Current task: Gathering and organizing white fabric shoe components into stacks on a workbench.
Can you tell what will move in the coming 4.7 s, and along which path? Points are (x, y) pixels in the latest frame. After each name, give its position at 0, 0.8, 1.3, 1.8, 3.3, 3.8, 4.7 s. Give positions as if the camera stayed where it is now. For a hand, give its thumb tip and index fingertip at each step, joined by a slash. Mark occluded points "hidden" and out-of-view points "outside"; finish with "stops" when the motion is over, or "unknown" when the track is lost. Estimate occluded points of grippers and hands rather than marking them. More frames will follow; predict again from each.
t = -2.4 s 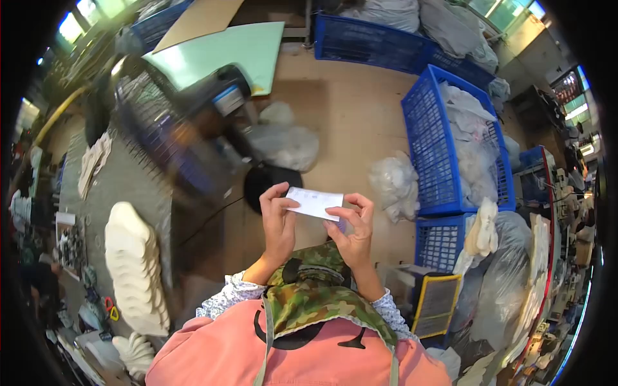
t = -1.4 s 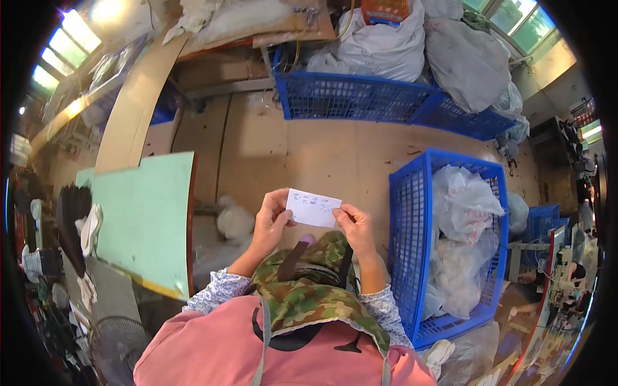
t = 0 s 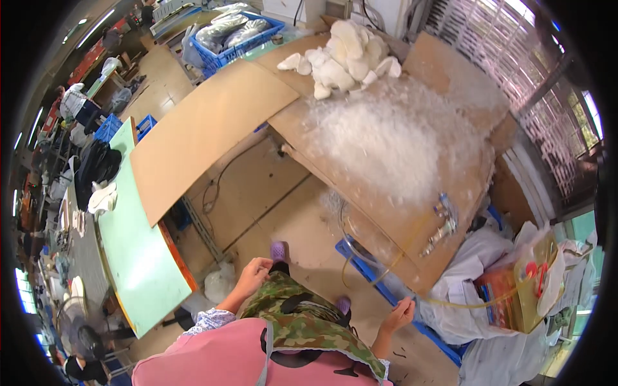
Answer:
bunch of white fleece insoles: (295, 64) (295, 64) (294, 71) (294, 62) (320, 5) (306, 4) (291, 11)
left hand: (265, 271)/(270, 263) (271, 89)/(280, 86) (287, 63)/(293, 59) (277, 66)/(282, 61) outside outside (287, 1)/outside
right hand: (408, 299)/(400, 304) (350, 40)/(350, 38) (346, 19)/(347, 20) (308, 48)/(311, 48) (344, 6)/(350, 3) outside outside

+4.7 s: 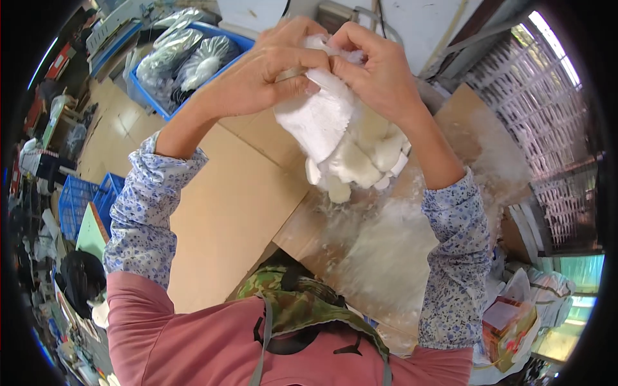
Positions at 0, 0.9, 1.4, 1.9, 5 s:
bunch of white fleece insoles: (316, 111) (203, 139) (221, 153) (227, 149) (393, 5)
bunch of white fleece insoles: hidden hidden hidden (369, 137) (514, 151)
left hand: (308, 84)/(323, 72) (191, 156)/(197, 143) (196, 169)/(208, 138) (201, 154)/(208, 139) outside
right hand: (330, 62)/(337, 50) (321, 132)/(322, 132) (320, 135)/(320, 135) (379, 111)/(383, 93) (540, 183)/(545, 166)

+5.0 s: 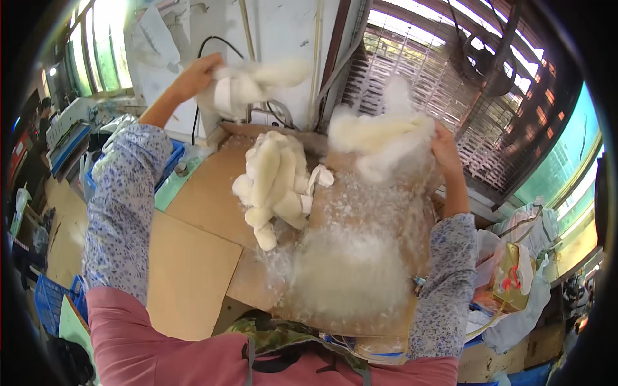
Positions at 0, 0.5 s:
bunch of white fleece insoles: (246, 85) (283, 118)
bunch of white fleece insoles: (381, 135) (312, 182)
left hand: (205, 76)/(213, 68) (194, 111)/(197, 102)
right hand: (417, 141)/(415, 127) (390, 146)/(404, 138)

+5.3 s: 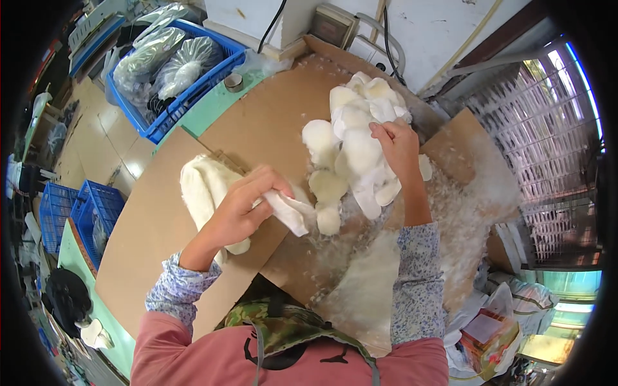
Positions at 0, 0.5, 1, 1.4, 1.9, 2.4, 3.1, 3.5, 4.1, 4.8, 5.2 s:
bunch of white fleece insoles: (288, 209) (291, 255) (286, 282) (304, 278) (307, 265) (286, 278) (299, 262) (328, 251) (287, 237) (297, 287) (300, 295)
left hand: (268, 209)/(287, 197) (265, 264)/(278, 255) (270, 286)/(284, 277) (303, 274)/(310, 265) (293, 261)/(308, 239) (282, 276)/(295, 269) (275, 257)/(288, 237) (305, 248)/(323, 234) (269, 241)/(277, 224) (289, 285)/(302, 272) (286, 297)/(300, 285)
right hand: (374, 131)/(375, 133) (351, 228)/(345, 212) (351, 240)/(350, 232) (329, 257)/(327, 232) (336, 266)/(327, 248) (428, 211)/(435, 205) (435, 176)/(442, 168) (409, 171)/(412, 160) (363, 124)/(377, 127) (358, 228)/(355, 226) (342, 227)/(346, 216)

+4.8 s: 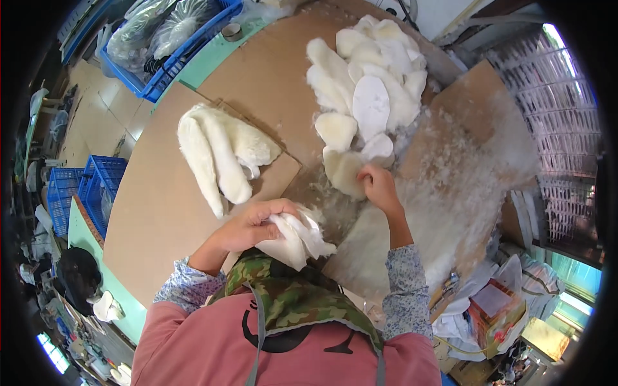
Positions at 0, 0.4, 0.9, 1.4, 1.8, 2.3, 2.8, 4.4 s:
bunch of white fleece insoles: (295, 238) (299, 248) (288, 237) (286, 224) (291, 199) (453, 52) (510, 130) (387, 35)
small bunch of white fleece insoles: hidden hidden hidden (343, 136) (384, 134) (501, 116) (516, 151) (554, 160)
left hand: (286, 237)/(301, 222) (283, 251)/(299, 237) (267, 248)/(292, 207) (255, 244)/(277, 226) (251, 176)/(261, 146) (413, 55)/(411, 51) (451, 32)/(451, 20) outside
right hand: (365, 177)/(361, 174) (347, 175)/(352, 163) (330, 146)/(331, 133) (340, 131)/(350, 121) (397, 117)/(402, 112) (518, 208)/(519, 204) (512, 228)/(510, 224) (548, 188)/(551, 180)

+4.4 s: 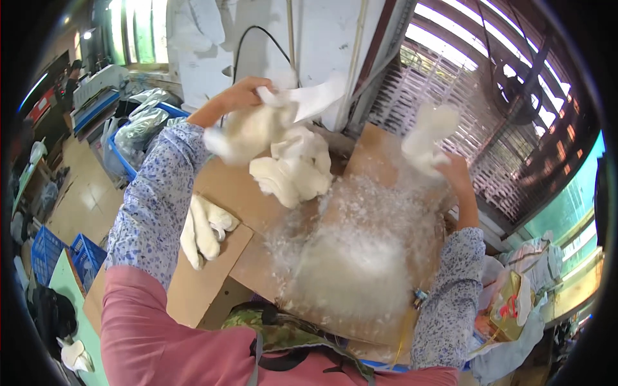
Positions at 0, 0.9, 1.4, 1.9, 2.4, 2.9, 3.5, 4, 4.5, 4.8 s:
bunch of white fleece insoles: (266, 121) (241, 94) (226, 167) (166, 200) (182, 230) (196, 223) (211, 153) stops
small bunch of white fleece insoles: (428, 140) (424, 163) (373, 198) (262, 205) (209, 219) (219, 213) (227, 193) (236, 192) stops
white fleece insole: hidden hidden hidden hidden hidden (302, 173) (302, 173) (298, 184) (300, 202) (297, 189)
left hand: (251, 99)/(262, 92) (284, 134)/(287, 128) (228, 140)/(236, 131) (163, 179)/(163, 160) (164, 218)/(158, 213) (179, 234)/(185, 233) (221, 196)/(218, 180) (250, 190)/(253, 180) (255, 172)/(254, 168) (257, 165)/(255, 157)
right hand: (436, 161)/(438, 155) (379, 168)/(379, 167) (381, 190)/(380, 183) (292, 172)/(275, 155) (192, 202)/(192, 194) (215, 213)/(224, 211) (223, 200)/(237, 189) (302, 190)/(307, 179) (303, 201)/(305, 186) (304, 185)/(304, 173)

